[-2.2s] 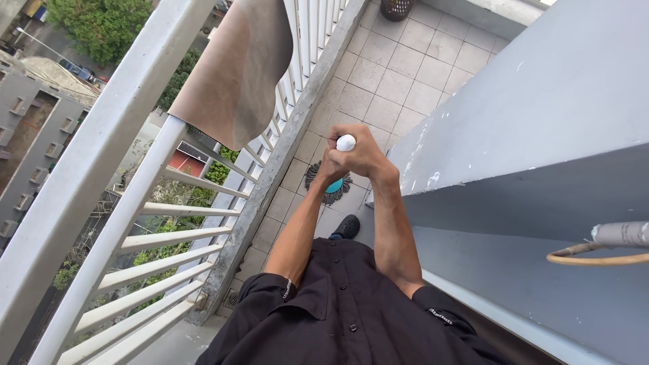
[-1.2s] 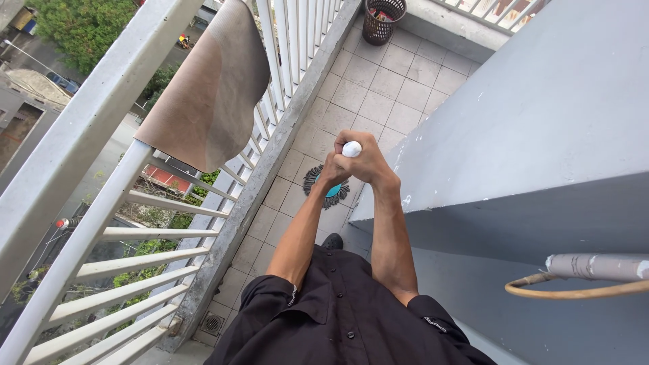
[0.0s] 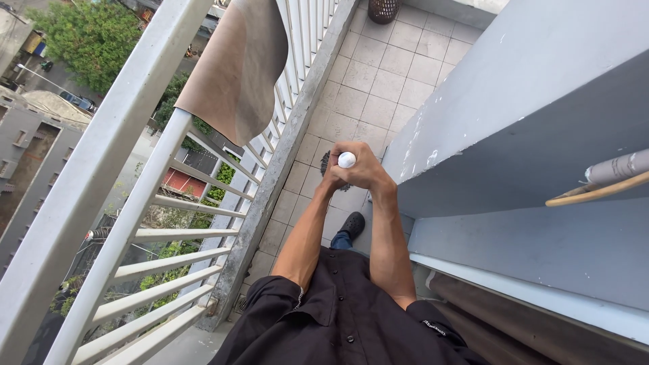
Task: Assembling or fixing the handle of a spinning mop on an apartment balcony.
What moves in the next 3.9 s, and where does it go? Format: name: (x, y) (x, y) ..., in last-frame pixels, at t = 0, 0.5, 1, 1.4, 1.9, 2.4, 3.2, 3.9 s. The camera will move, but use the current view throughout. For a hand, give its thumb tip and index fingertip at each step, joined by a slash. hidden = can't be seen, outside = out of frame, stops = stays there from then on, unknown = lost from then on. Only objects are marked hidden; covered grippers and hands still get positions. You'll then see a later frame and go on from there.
teal and white spin mop: (343, 168) (338, 177) (339, 183) (338, 180) (353, 161) (371, 128) (380, 111) (367, 127)
left hand: (362, 165)/(356, 154) (359, 179)/(351, 163) (359, 180)/(356, 173) (358, 177)/(355, 167) (374, 156)/(370, 146) (388, 126)/(386, 121) (397, 114)/(393, 113) (385, 131)/(382, 127)
right hand: (337, 168)/(336, 164) (330, 183)/(330, 179) (334, 185)/(335, 181) (334, 181)/(335, 177) (352, 151)/(353, 147) (375, 113)/(376, 111) (387, 96)/(390, 94) (370, 118)/(374, 114)

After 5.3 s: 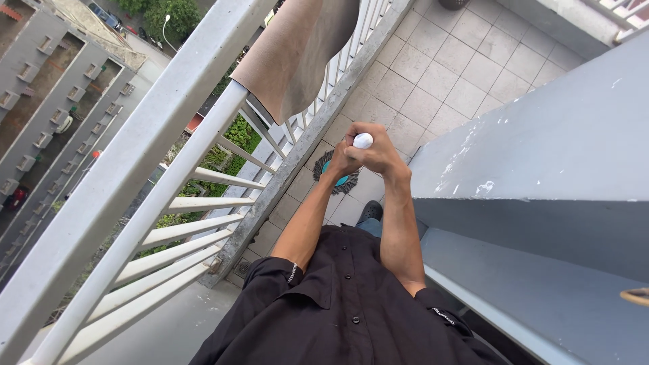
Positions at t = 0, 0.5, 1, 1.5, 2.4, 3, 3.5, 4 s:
teal and white spin mop: (350, 156) (377, 146) (395, 136) (395, 138) (340, 171) (326, 185) (355, 172) (369, 163)
left hand: (369, 153)/(366, 143) (383, 148)/(383, 144) (404, 133)/(404, 130) (406, 135)/(406, 129) (353, 164)/(349, 166) (340, 177)/(339, 174) (367, 164)/(364, 161) (380, 156)/(377, 153)
right hand: (349, 150)/(352, 145) (386, 139)/(388, 134) (409, 123)/(411, 117) (409, 125)/(410, 120) (336, 157)/(343, 153) (328, 173)/(333, 170) (364, 157)/(371, 154) (377, 152)/(381, 149)

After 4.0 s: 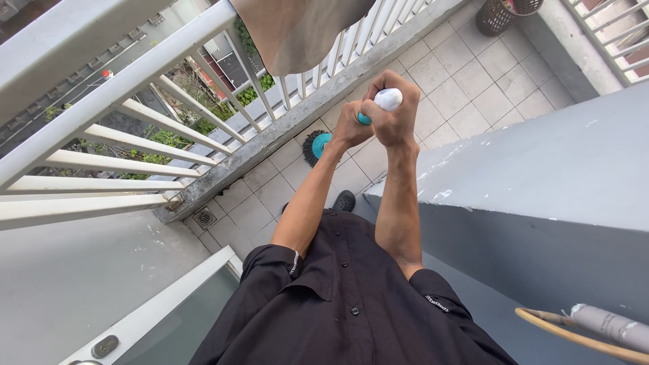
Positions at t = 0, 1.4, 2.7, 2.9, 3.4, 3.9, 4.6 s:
teal and white spin mop: (360, 121) (366, 120) (360, 123) (364, 122) (380, 119) (386, 118) (385, 122)
left hand: (374, 120)/(372, 117) (381, 120)/(378, 108) (377, 131)/(372, 125) (382, 130)/(376, 121) (394, 120)/(397, 105) (407, 117)/(405, 114) (415, 117)/(410, 102)
right hand: (369, 103)/(373, 100) (362, 109)/(365, 103) (363, 96)/(370, 95) (365, 92)/(374, 92) (389, 80)/(400, 88) (390, 84)/(401, 93) (382, 103)/(396, 107)

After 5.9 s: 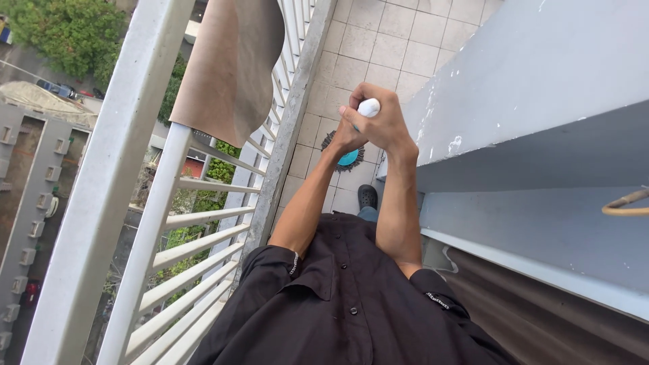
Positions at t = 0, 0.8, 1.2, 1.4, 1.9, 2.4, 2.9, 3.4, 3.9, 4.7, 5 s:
teal and white spin mop: (356, 129) (358, 129) (357, 131) (357, 132) (361, 130) (368, 130) (374, 132) (365, 137) (365, 143) (378, 150) (379, 150)
left hand: (383, 124)/(377, 106) (373, 130)/(371, 125) (375, 131)/(372, 125) (378, 132)/(372, 125) (382, 129)/(376, 121) (391, 126)/(388, 120) (398, 133)/(393, 130) (392, 139)/(388, 132) (393, 148)/(390, 141) (401, 153)/(400, 141) (408, 150)/(405, 134)
right hand: (344, 109)/(355, 111) (347, 119)/(354, 118) (349, 121)/(355, 119) (351, 123)/(356, 121) (356, 125)/(362, 122) (365, 122)/(373, 121) (369, 123)/(378, 123) (360, 128)/(370, 131) (362, 133)/(372, 134) (381, 135)/(390, 137) (384, 137)/(395, 138)

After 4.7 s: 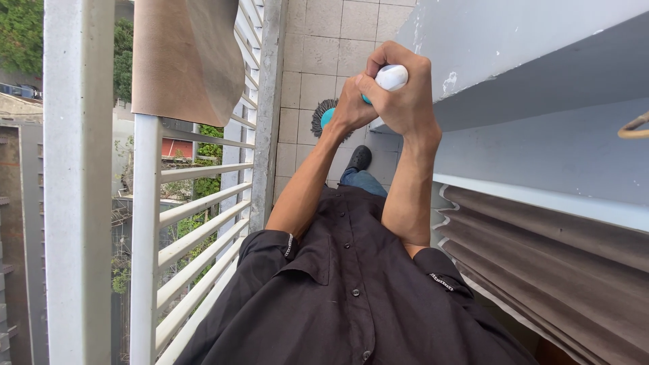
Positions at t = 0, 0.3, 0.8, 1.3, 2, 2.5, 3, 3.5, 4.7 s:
teal and white spin mop: (363, 98) (364, 98) (374, 73) (399, 26) outside outside outside outside outside
left hand: (389, 98)/(386, 84) (396, 93)/(390, 75) (400, 66)/(392, 61) (423, 25)/(419, 16) outside outside outside outside outside
right hand: (363, 78)/(373, 78) (367, 79)/(379, 79) (376, 59)/(385, 56) (400, 21)/(407, 16) outside outside outside outside outside

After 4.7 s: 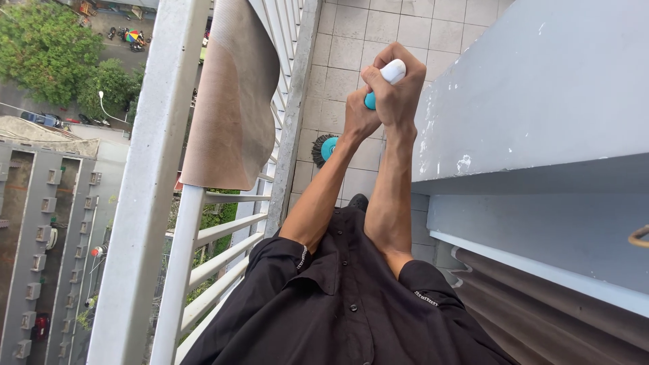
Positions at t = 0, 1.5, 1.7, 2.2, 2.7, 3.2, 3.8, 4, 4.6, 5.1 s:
teal and white spin mop: (367, 105) (391, 101) (392, 99) (389, 92) (390, 89) (392, 87) (393, 90) (396, 95) (404, 101) (395, 84)
left hand: (393, 99)/(383, 97) (412, 97)/(402, 101) (412, 98)/(399, 101) (408, 91)/(400, 87) (410, 89)/(401, 87) (413, 89)/(403, 92) (419, 86)/(411, 79) (421, 91)/(414, 85) (421, 94)/(413, 95) (412, 81)/(402, 76)
right hand: (369, 69)/(377, 75) (397, 66)/(405, 72) (399, 65)/(408, 68) (402, 62)/(411, 65) (405, 58)/(412, 62) (404, 56)/(410, 61) (400, 62)/(408, 65) (400, 68)/(407, 71) (405, 74)/(415, 77) (400, 56)/(408, 57)

